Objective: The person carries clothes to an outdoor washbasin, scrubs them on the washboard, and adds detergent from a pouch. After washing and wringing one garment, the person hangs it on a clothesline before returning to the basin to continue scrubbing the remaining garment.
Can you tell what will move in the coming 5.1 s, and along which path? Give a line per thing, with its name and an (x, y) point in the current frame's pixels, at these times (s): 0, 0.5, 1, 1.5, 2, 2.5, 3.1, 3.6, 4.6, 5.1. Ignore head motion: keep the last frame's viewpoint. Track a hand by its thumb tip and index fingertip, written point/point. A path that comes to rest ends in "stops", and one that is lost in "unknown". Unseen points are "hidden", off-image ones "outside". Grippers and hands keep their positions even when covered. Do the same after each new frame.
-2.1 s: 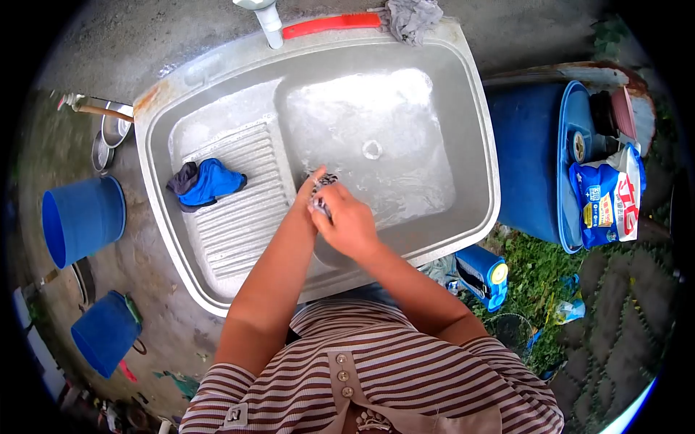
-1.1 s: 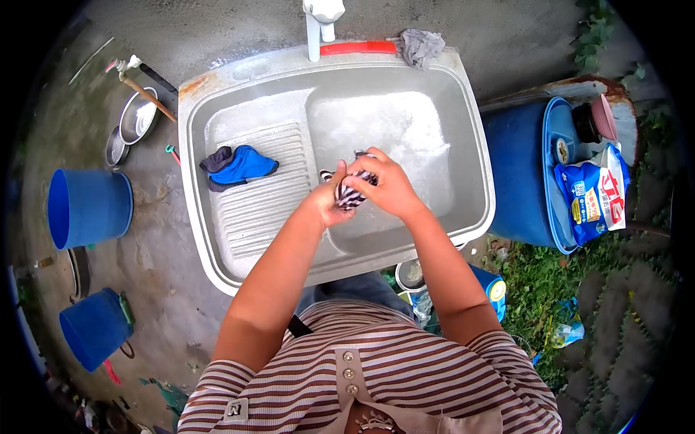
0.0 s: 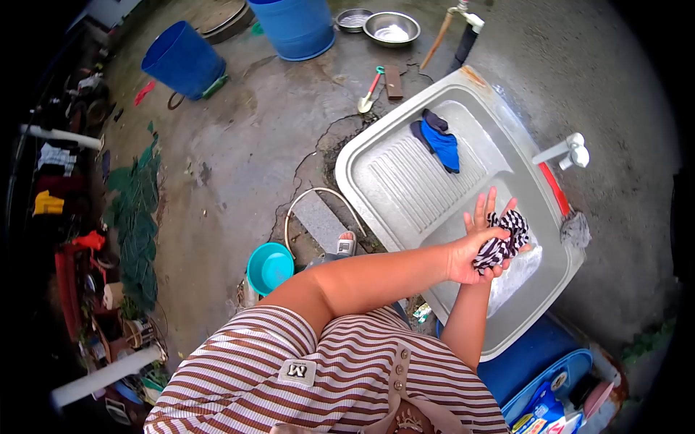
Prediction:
brown and white striped garment: (502, 239) (296, 119) (151, 157) (147, 304) (106, 188) (86, 145) (95, 160) (92, 138) (66, 154) (60, 158)
left hand: (507, 230)/(513, 250) (327, 139)/(328, 139) (164, 158)/(164, 166) (142, 299)/(148, 298) (106, 187)/(108, 178) (88, 144)/(94, 137) (104, 155)/(103, 163) (88, 145)/(89, 148) (60, 162)/(60, 161) (57, 174)/(58, 174)
right hand: (528, 246)/(516, 203) (284, 105)/(285, 95) (151, 158)/(147, 144) (212, 107)/(221, 103) (142, 134)/(144, 138) (78, 149)/(80, 151) (91, 162)/(92, 159) (94, 125)/(94, 127) (66, 143)/(66, 145) (55, 149)/(55, 151)

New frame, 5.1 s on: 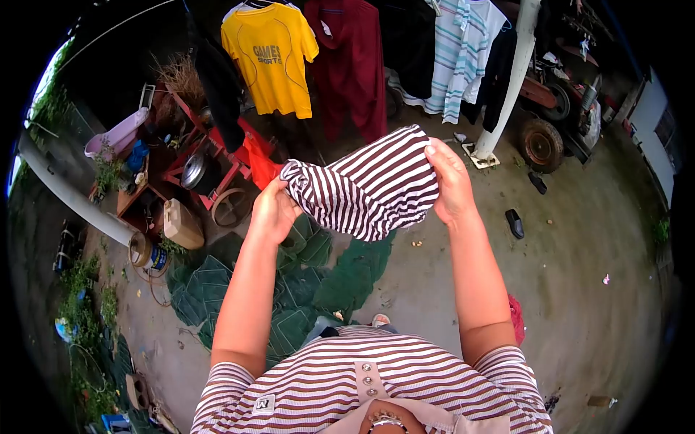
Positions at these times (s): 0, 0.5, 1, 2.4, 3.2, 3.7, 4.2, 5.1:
brown and white striped garment: (364, 190) (379, 114) outside outside stops
black garment on blue hanger: (215, 87) (215, 87) (215, 87) (215, 87) (207, 76) (175, 83) (170, 77) (178, 102)
yellow T-shirt on hanger: (271, 60) (271, 60) (271, 60) (291, 19) (258, 5) (258, 5) (262, 24) (272, 57)
white garment on purple hanger: hidden (293, 11) (293, 11) (293, 21) (273, 37) (277, 22) (265, 7) (287, 18)
maroon garment on blue hanger: (350, 65) (350, 65) (350, 65) (371, 24) (362, 15) stops
left hand: (283, 178)/(300, 171) (333, 119)/(337, 117) outside (276, 1)/outside (187, 38)/(180, 27) (134, 49)/(135, 36) (154, 48)/(145, 53) (325, 330)/(315, 335)
right hand: (427, 148)/(416, 141) (417, 72)/(413, 70) outside outside (263, 9)/(259, 10) outside (279, 6)/(275, 7) (360, 192)/(356, 196)

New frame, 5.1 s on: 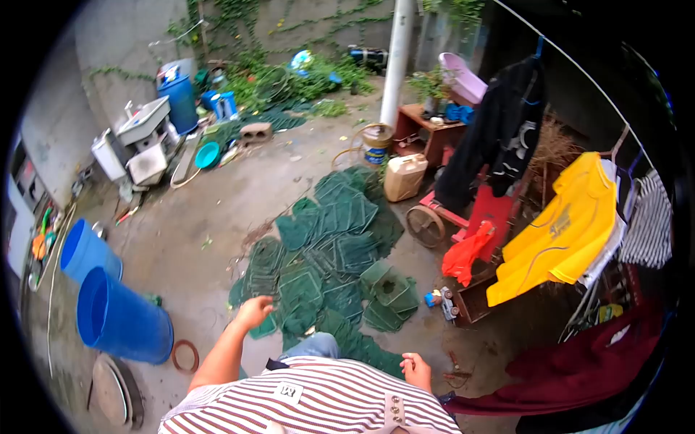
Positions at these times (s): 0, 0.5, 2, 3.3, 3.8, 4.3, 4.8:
left hand: (269, 309)/(268, 301) (193, 281)/(195, 273) (128, 194)/(129, 193) (135, 145)/(135, 145) (138, 137)/(138, 137) (136, 127)/(134, 127) (138, 130)/(137, 129)
right hand: (406, 360)/(403, 356) (317, 291)/(313, 290) (179, 165)/(180, 166) (168, 126)/(169, 127) (165, 120)/(165, 121) (138, 123)/(136, 124) (138, 112)/(139, 113)

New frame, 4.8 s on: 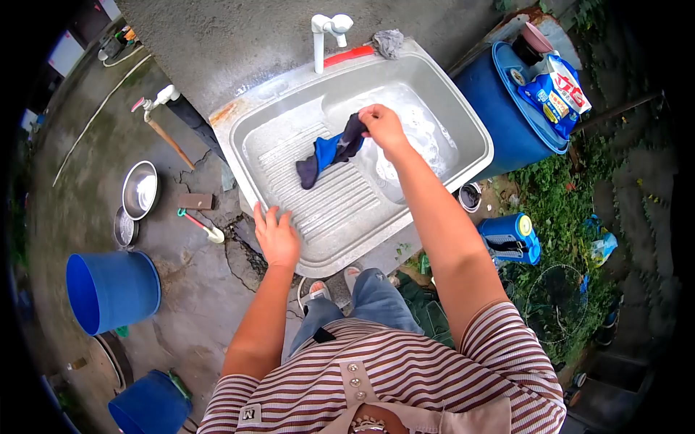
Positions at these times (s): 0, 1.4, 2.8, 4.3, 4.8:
blue and dark grey garment: (331, 150) (352, 149) (325, 176) (323, 172) (328, 179)
left hand: (287, 230)/(288, 215) (300, 174)/(293, 165) (306, 153)/(303, 155) (304, 152)/(303, 151) (331, 187)/(331, 187)
right hand: (358, 113)/(358, 115) (358, 132)/(349, 127) (310, 152)/(310, 148) (306, 148)/(304, 146) (332, 183)/(330, 179)

